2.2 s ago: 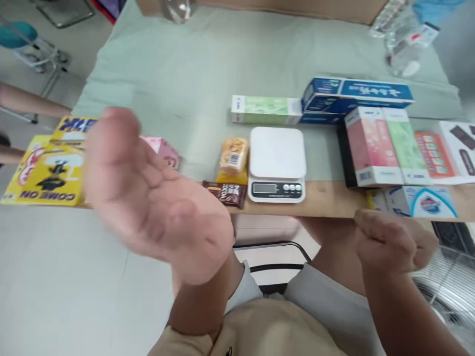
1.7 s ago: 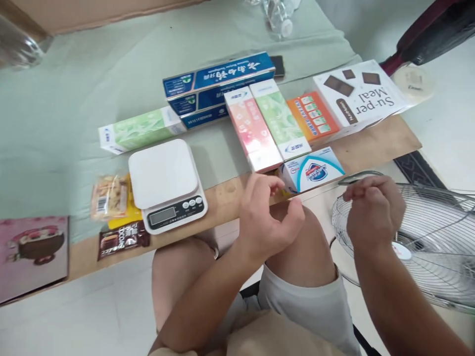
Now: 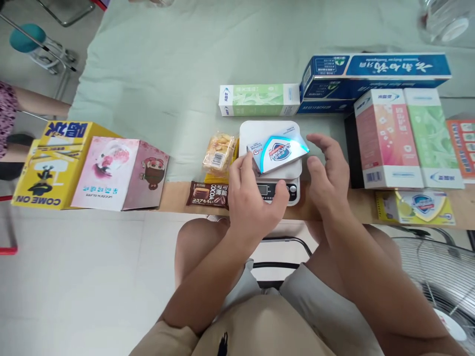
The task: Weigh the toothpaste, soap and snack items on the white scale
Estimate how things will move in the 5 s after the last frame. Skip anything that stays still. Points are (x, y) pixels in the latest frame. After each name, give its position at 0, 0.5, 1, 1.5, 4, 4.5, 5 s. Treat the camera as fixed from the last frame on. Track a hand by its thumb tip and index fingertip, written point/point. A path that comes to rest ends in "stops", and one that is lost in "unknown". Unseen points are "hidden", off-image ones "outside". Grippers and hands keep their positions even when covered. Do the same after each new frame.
white and blue Safeguard soap box: (278, 150) (303, 152) (183, 169) (181, 173) (172, 187) stops
yellow Safeguard soap box: (416, 207) (416, 207) (416, 207) (416, 207) (310, 144) (280, 144) (274, 146)
left hand: (281, 181)/(255, 152) (275, 190)/(264, 162) (178, 224)/(170, 242) (198, 231)/(205, 236) (320, 246)/(294, 186) (278, 197)/(268, 176) (288, 208)/(267, 170)
right hand: (308, 158)/(307, 138) (326, 170)/(330, 140) (188, 165)/(185, 148) (186, 169)/(178, 157) (313, 163)/(311, 144) (299, 141)/(292, 124) (279, 157)/(277, 139)

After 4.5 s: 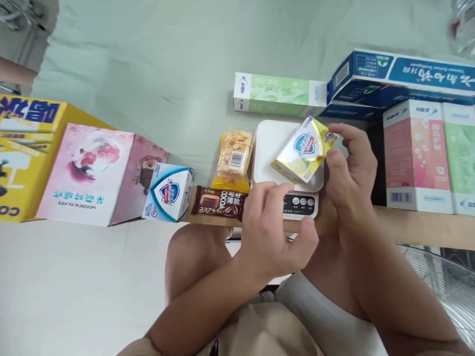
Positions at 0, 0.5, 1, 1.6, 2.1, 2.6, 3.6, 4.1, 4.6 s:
yellow Safeguard soap box: (303, 149) (302, 154) (175, 207) (167, 195) (156, 192) stops
white Super Meal snack box: hidden hidden hidden hidden hidden hidden outside hidden (445, 162)
left hand: (307, 216)/(295, 189) (318, 230)/(291, 180) (168, 284)/(152, 321) (169, 245)/(168, 261) (254, 316)/(229, 326) (432, 333)/(384, 318) outside unknown
right hand: (331, 150)/(323, 129) (308, 167)/(306, 145) (186, 238)/(177, 200) (179, 230)/(151, 190) (164, 255)/(122, 225) unknown

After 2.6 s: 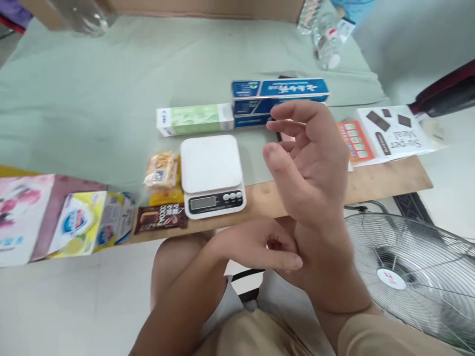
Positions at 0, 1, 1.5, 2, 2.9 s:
white Super Meal snack box: (393, 132) (416, 122) (455, 99) (228, 147) (232, 154)
left hand: (304, 271)/(285, 274) (422, 96)/(392, 112) unknown

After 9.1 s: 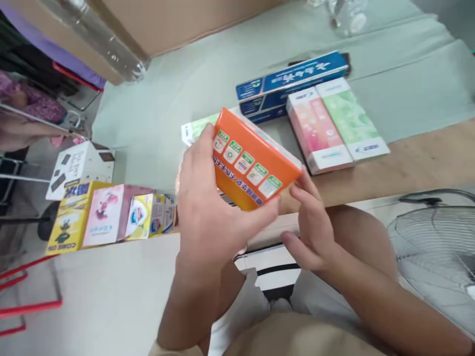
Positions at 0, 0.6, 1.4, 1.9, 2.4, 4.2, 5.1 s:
orange wrapped soap pack: (252, 163) (223, 159) (224, 162) (226, 163) (141, 145) (113, 168) (113, 168)
left hand: (278, 191)/(236, 121) (241, 173)/(204, 143) (202, 168)/(200, 161) (122, 192)/(138, 197) (38, 233)/(42, 224) (159, 171)/(167, 180) (320, 149)/(295, 138)
right hand: (268, 233)/(274, 192) (241, 201)/(239, 168) (249, 195)/(254, 162) (223, 185)/(214, 147) (134, 175)/(119, 120) unknown

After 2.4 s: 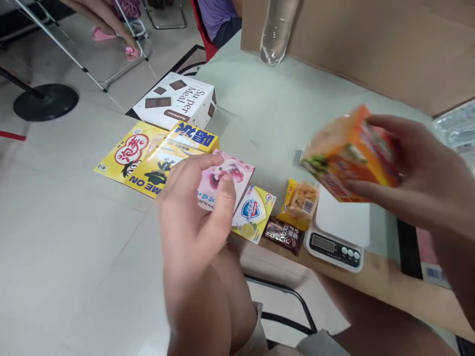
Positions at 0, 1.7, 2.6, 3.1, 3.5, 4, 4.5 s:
orange wrapped soap pack: (353, 156) (216, 121) stops
pink toothpaste box: (432, 261) (432, 261) (445, 228) outside (352, 149) (273, 156) (264, 153)
left hand: (226, 176)/(229, 166) outside (461, 261)/(420, 227) outside (399, 219)/(354, 175) (284, 189)/(284, 178) (285, 186)/(288, 179)

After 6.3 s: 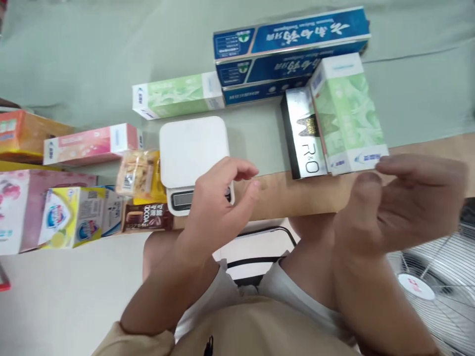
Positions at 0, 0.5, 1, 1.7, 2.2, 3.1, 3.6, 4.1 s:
light green toothpaste box: (349, 113) (351, 114) (217, 144) (109, 174) (127, 163) (50, 157) (43, 164) outside
left hand: (253, 183)/(259, 182) (328, 190)/(333, 172) (196, 185)/(194, 178) (123, 198)/(115, 201) outside outside outside outside
right hand: (357, 174)/(360, 173) (335, 163)/(366, 133) (241, 206)/(252, 171) (194, 205)/(179, 168) (188, 180)/(189, 155) (84, 147)/(90, 133) (80, 154)/(89, 141) unknown

